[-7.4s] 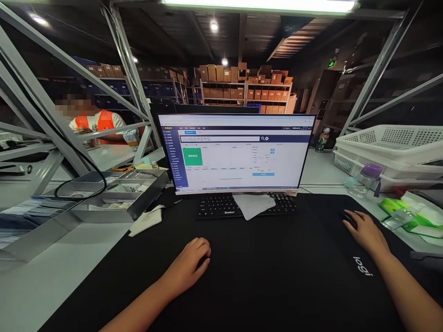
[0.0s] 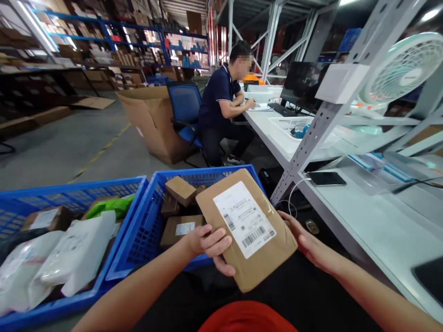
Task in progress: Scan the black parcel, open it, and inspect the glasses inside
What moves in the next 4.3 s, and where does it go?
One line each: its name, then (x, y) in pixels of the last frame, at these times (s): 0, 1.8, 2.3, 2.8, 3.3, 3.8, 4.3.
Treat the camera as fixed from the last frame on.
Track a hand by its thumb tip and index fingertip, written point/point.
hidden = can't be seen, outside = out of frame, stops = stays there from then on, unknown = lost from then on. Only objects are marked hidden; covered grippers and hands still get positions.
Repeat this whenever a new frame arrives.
large cardboard box with white label: (246, 228) (389, 228) stops
left hand: (230, 231)/(235, 211) (202, 273)/(198, 257) (201, 265)/(196, 253) (200, 266)/(195, 256) (200, 267)/(196, 257) (196, 266)/(192, 256) (200, 271)/(197, 257)

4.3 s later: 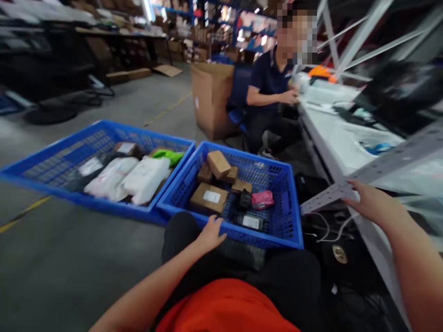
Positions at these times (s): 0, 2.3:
cardboard box with handwritten numbers: (219, 163) (258, 194)
right hand: (342, 198)/(346, 182) (276, 209)/(292, 199)

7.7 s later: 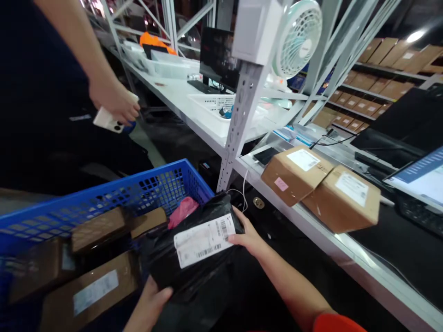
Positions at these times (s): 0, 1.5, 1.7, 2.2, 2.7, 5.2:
bulky black plastic parcel: (194, 247) hidden hidden hidden hidden (330, 157)
slim dark grey plastic parcel: (185, 256) (185, 256) (185, 256) (185, 256) (185, 256) (190, 286)
right hand: (229, 242)/(227, 205) (202, 249)/(197, 248) (193, 248)/(192, 241) (189, 252)/(182, 243) (180, 223)/(179, 217) (238, 299)/(234, 267)

